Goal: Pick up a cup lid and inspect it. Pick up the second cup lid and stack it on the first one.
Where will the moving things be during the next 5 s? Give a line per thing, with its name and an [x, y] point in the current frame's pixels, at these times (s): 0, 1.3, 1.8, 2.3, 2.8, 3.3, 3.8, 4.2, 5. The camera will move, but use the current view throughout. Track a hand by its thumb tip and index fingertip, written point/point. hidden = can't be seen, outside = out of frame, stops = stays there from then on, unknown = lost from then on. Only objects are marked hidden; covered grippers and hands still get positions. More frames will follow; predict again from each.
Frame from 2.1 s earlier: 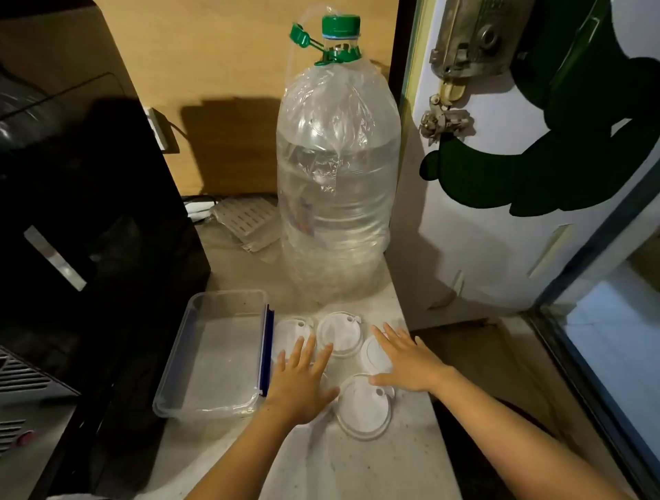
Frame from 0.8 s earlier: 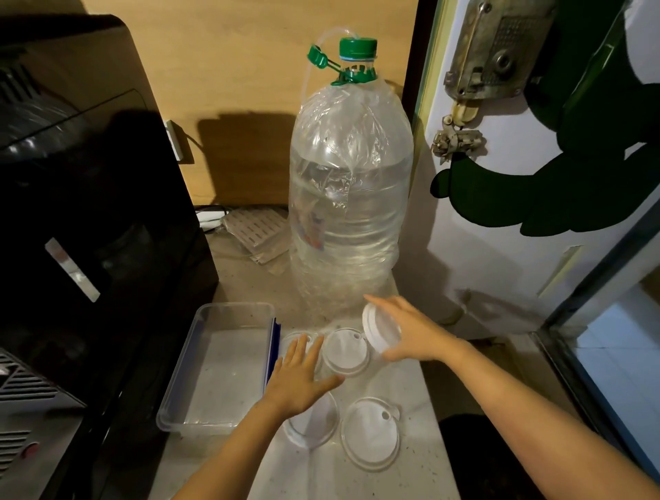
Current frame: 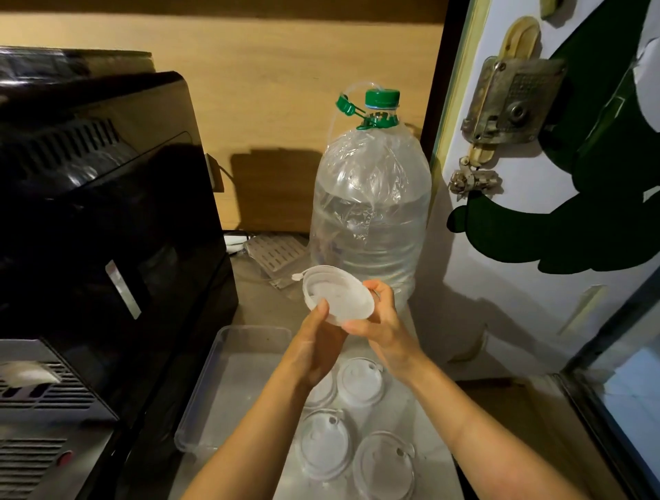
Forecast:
white plastic cup lid: [338, 295] [313, 378] [310, 387] [302, 383] [314, 360] [301, 337] [294, 329] [289, 331] [283, 345]
white plastic cup lid: [385, 467] [380, 476] [376, 473] [370, 409] [330, 330] [311, 325] [297, 325] [291, 327] [286, 341]
left hand: [342, 302]/[365, 290] [307, 388]/[336, 351] [305, 397]/[327, 356] [298, 389]/[320, 353] [305, 353]/[339, 332] [291, 332]/[330, 310] [287, 334]/[322, 314] [278, 333]/[317, 310] [269, 345]/[309, 324]
right hand: [343, 331]/[354, 287] outside/[355, 437] outside/[357, 440] [373, 444]/[348, 381] [322, 343]/[344, 304] [311, 359]/[325, 311] [296, 366]/[290, 312] [293, 366]/[283, 316] [283, 384]/[269, 314]

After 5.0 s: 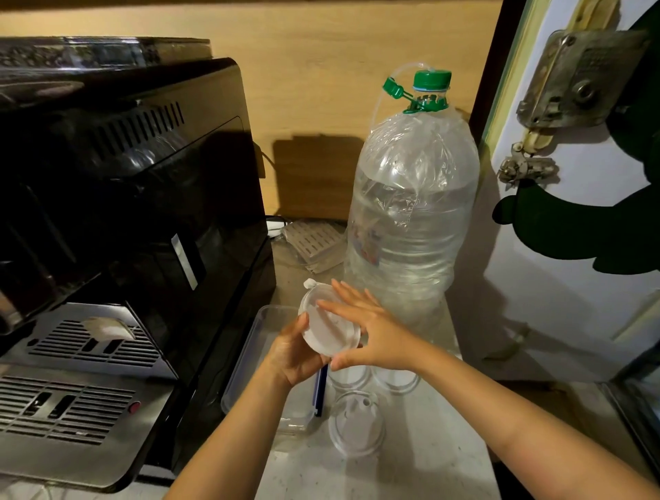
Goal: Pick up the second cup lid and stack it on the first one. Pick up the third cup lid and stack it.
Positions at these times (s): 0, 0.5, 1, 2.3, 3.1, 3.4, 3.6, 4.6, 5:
white plastic cup lid: [327, 323] [307, 330] [298, 350] [321, 329] [316, 300] [316, 300] [317, 302] [302, 322] [290, 334]
white plastic cup lid: [330, 320] [309, 328] [300, 348] [323, 327] hidden hidden hidden hidden hidden
white plastic cup lid: [357, 424] [357, 424] [357, 424] [370, 276] [324, 291] [321, 293] [320, 297] [305, 319] [293, 332]
left hand: [316, 320]/[352, 305] [299, 338]/[325, 305] [296, 357]/[318, 324] [319, 331]/[338, 312] [312, 303]/[338, 281] [314, 305]/[337, 283] [315, 306]/[338, 285] [301, 322]/[321, 300] [289, 333]/[310, 311]
right hand: [324, 361]/[312, 294] [329, 374]/[328, 297] [374, 443]/[324, 403] [353, 310]/[375, 248] [316, 328]/[335, 266] [315, 330]/[326, 275] [315, 333]/[327, 278] [350, 359]/[356, 295] [349, 402]/[339, 339]

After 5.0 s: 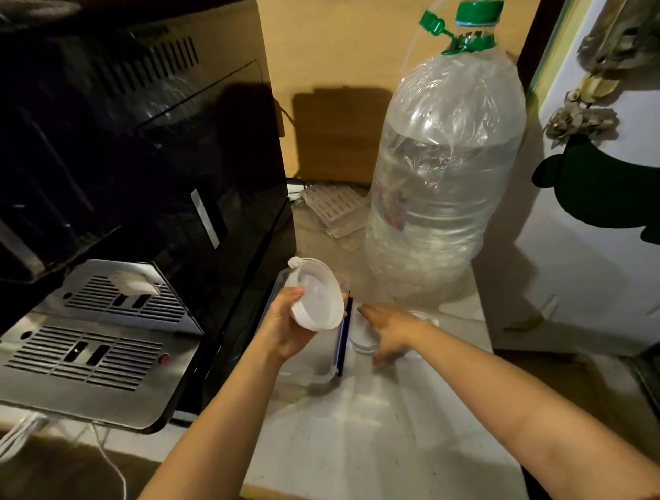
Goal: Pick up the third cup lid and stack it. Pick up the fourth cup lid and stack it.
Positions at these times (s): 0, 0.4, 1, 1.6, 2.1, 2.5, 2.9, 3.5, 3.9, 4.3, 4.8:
white plastic cup lid: [312, 296] [302, 310] [311, 310] [353, 270] [397, 261] [396, 254] [390, 255] [384, 254] [373, 266] [356, 281] [348, 289]
white plastic cup lid: [316, 294] [305, 308] [314, 307] [357, 268] [400, 259] [399, 251] hidden hidden hidden hidden hidden
white plastic cup lid: [366, 331] [362, 333] [368, 317] [405, 214] [438, 168] [418, 196] [407, 219] [394, 243] [385, 257] [368, 274] [358, 282]
left hand: [312, 295]/[333, 275] [303, 308]/[321, 286] [313, 306]/[329, 286] [348, 264]/[366, 252] [398, 254]/[417, 244] [389, 238]/[415, 225] [378, 231]/[408, 223] [376, 245]/[403, 231] [374, 263]/[388, 250] [358, 276]/[370, 263] [349, 288]/[360, 274]
right hand: [369, 364]/[359, 304] [365, 360]/[352, 312] [378, 341]/[351, 293] [385, 242]/[389, 181] [425, 194]/[448, 126] [413, 220]/[433, 189] [406, 257]/[416, 210] [385, 287]/[387, 218] [395, 296]/[397, 225] [440, 347]/[397, 297] [431, 345]/[397, 317]

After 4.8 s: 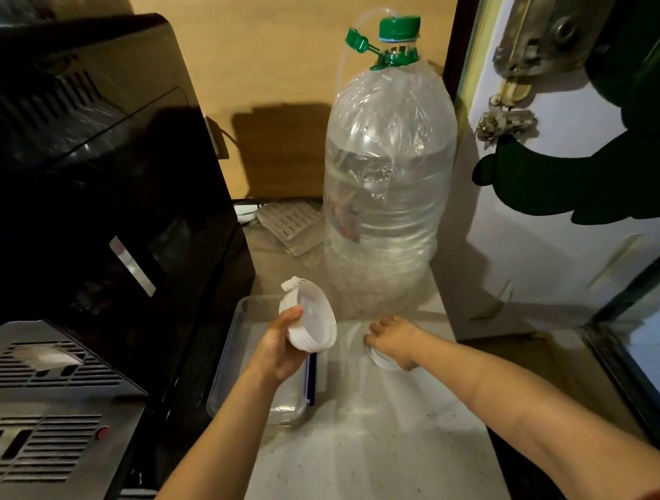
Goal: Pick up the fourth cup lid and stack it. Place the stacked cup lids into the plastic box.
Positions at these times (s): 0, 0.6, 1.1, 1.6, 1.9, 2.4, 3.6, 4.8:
white plastic cup lid: [306, 316] [308, 298] [331, 275] hidden hidden hidden hidden hidden
white plastic cup lid: [310, 313] [311, 295] [334, 273] hidden hidden hidden hidden hidden
white plastic cup lid: [390, 350] [366, 285] [360, 219] [337, 245] [331, 253] [314, 259] [256, 254] [264, 318]
left hand: [305, 318]/[319, 296] [304, 295]/[317, 275] [324, 269]/[343, 249] [316, 259]/[342, 237] [315, 266]/[339, 243] [307, 268]/[329, 243] [270, 250]/[268, 227] [257, 318]/[246, 311]
right hand: [402, 353]/[366, 330] [371, 310]/[350, 253] [344, 255]/[379, 191] [333, 286]/[355, 212] [325, 301]/[333, 231] [316, 280]/[319, 233] [265, 268]/[272, 221] [279, 311]/[269, 303]

